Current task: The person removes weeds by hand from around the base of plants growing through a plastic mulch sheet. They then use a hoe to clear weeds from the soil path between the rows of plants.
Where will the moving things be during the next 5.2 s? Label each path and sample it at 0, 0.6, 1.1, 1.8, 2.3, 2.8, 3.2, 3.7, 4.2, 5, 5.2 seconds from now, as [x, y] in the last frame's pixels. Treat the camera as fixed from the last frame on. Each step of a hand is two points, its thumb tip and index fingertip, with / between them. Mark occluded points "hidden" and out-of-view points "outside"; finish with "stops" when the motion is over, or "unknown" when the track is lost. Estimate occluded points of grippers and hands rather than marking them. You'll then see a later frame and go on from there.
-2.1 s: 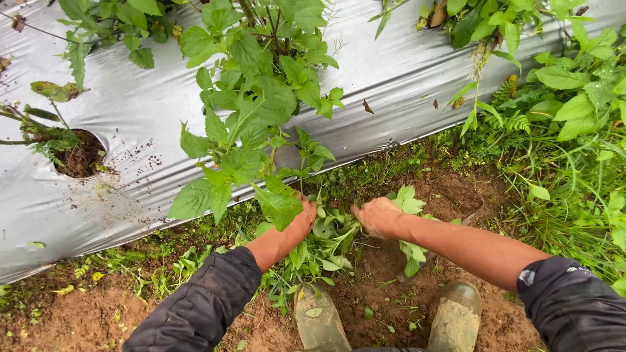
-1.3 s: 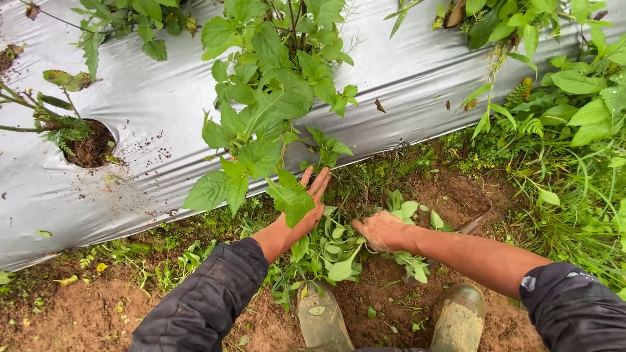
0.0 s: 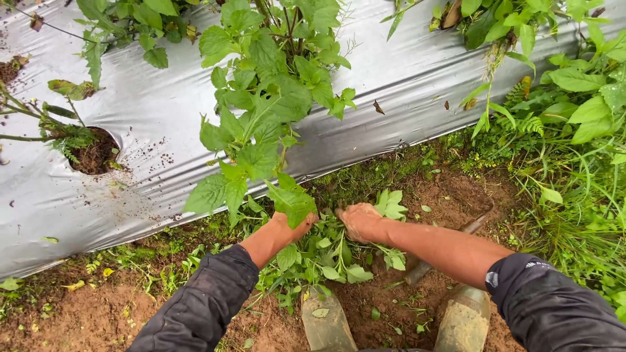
bunch of pulled leafy weeds: [321, 256] [323, 265] [339, 264] [339, 259] stops
left hand: [305, 219]/[311, 209] [326, 216]/[336, 202] [327, 239]/[346, 229] [346, 185]/[349, 172] [342, 181]/[344, 174] [388, 184]/[397, 173] [383, 187]/[393, 175] [377, 190]/[387, 178] [392, 184]/[400, 172] [373, 185]/[378, 174] [373, 187]/[379, 175]
right hand: [352, 227]/[344, 215] [355, 247]/[339, 231] [368, 246]/[358, 230] [390, 178]/[392, 178] [387, 222]/[387, 210] [429, 162]/[431, 160] [428, 156]/[432, 158] [428, 178]/[426, 179] [446, 143]/[450, 141] [399, 161]/[407, 161] [400, 164]/[400, 164]

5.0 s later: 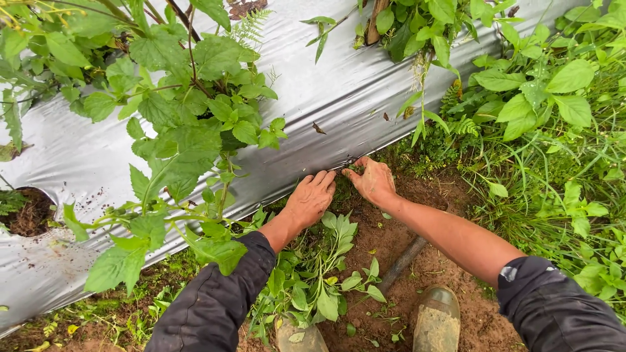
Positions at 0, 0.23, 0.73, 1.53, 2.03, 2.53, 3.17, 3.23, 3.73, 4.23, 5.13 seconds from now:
long broad-leaved weed stalk: [158, 200] [158, 200] [158, 200] [95, 197] [157, 209] outside stops
left hand: [328, 198]/[332, 187] [328, 200]/[332, 187] [309, 203]/[313, 192] [219, 179]/[233, 165] [269, 208]/[261, 191] [220, 180]/[202, 163] [240, 187]/[229, 165] [237, 191]/[227, 166] [211, 157]/[201, 160] [226, 192]/[229, 177] [208, 157]/[198, 143]
right hand: [347, 172]/[357, 170] [351, 174]/[352, 173] [331, 240]/[329, 223] [288, 196]/[289, 193] [231, 151]/[233, 150] [231, 145]/[237, 145] [250, 165]/[265, 173] [261, 170]/[272, 181] [260, 246]/[263, 227] [214, 146]/[230, 154] [265, 212]/[281, 209]

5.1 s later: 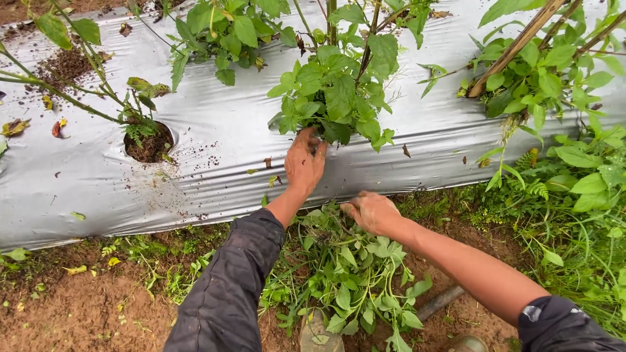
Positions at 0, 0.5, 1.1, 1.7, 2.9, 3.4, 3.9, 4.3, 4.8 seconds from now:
tall bushy weed: [344, 82] [344, 82] [356, 93] [322, 189] [368, 248] stops
left hand: [321, 142]/[315, 130] [319, 156]/[322, 153] [343, 137]/[338, 127] [328, 163]/[340, 154] [334, 168]/[337, 145] [330, 168]/[337, 143] [330, 171]/[332, 151] [326, 171]/[336, 144] [312, 139]/[304, 129]
right hand: [344, 205]/[352, 209] [321, 135]/[328, 145] [369, 146]/[364, 152] [346, 141]/[350, 145] [349, 146]/[354, 154] [351, 161]/[358, 164] [356, 176]/[359, 180] [370, 221]/[369, 218] [355, 153]/[370, 141]

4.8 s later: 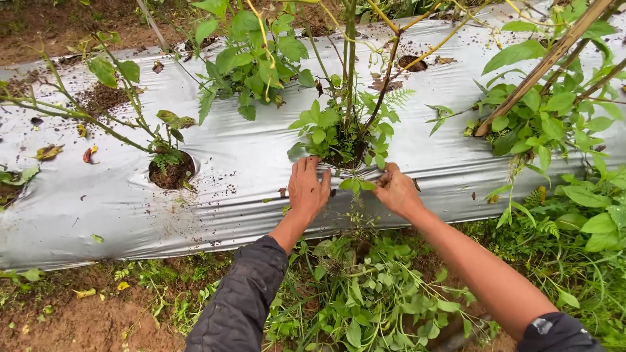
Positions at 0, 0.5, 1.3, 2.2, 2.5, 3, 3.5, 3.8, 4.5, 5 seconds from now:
leafy weed clump with fern: [331, 132] [325, 135] [336, 146] [328, 138] [323, 147] [328, 144] [342, 137] [356, 143] [341, 187] [343, 260]
left hand: [327, 171]/[319, 162] [324, 159]/[310, 152] [327, 153]/[324, 143] [327, 156]/[322, 149] [324, 165]/[314, 162] [313, 167]/[307, 146] [316, 170]/[315, 153] [318, 175]/[316, 168] [315, 177]/[314, 169] [314, 164]/[315, 160]
right hand: [368, 185]/[382, 174] [353, 146]/[363, 149] [349, 184]/[355, 195] [333, 157]/[336, 153] [335, 147]/[328, 157] [335, 163]/[346, 176] [322, 157]/[329, 169] [335, 156]/[336, 152] [349, 227]/[352, 216] [376, 264]/[365, 238]

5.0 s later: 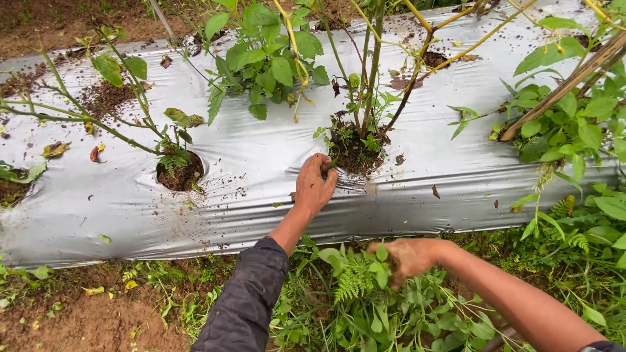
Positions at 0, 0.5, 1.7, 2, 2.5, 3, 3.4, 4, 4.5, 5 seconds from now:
leafy weed clump with fern: [357, 272] [327, 252] stops
left hand: [330, 171]/[330, 166] [341, 160]/[335, 144] [336, 160]/[335, 144] [335, 161]/[333, 145] [333, 161]/[331, 143] [327, 161]/[320, 141] [325, 165]/[310, 134] [322, 170]/[311, 134] [318, 171]/[315, 139] [323, 174]/[326, 149]
right hand: [393, 280]/[381, 249] [379, 140]/[373, 133] [369, 245]/[378, 248] [367, 157]/[382, 152] [367, 171]/[372, 174] [341, 145]/[343, 133] [325, 147]/[342, 130] [348, 164]/[347, 150] [335, 161]/[334, 155] [354, 232]/[353, 229]

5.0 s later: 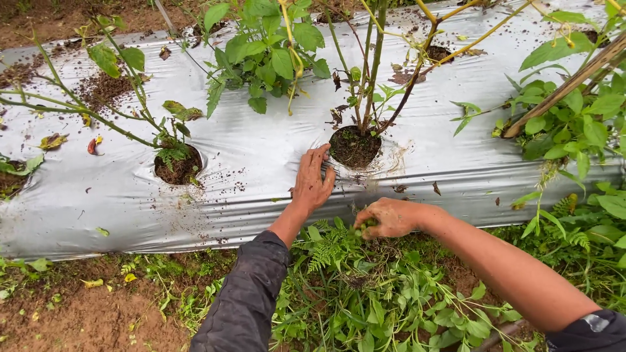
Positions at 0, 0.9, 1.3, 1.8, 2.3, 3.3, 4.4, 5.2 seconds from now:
dry forked yellow-brown branch: [431, 34] [431, 34] [431, 34] [431, 34] [432, 30] [408, 46] [398, 75] [428, 198]
left hand: [327, 170]/[330, 145] [333, 162]/[332, 149] [334, 163]/[334, 150] [336, 164]/[335, 152] [336, 166]/[336, 154] [337, 167]/[336, 154] [338, 166]/[337, 154] [435, 297]/[462, 291]
right hand: [359, 230]/[357, 226] [376, 146]/[367, 136] [371, 170]/[374, 160] [370, 235]/[368, 231] [400, 113]/[380, 117] [385, 139]/[377, 156] [385, 154]/[386, 172] [392, 301]/[387, 290]

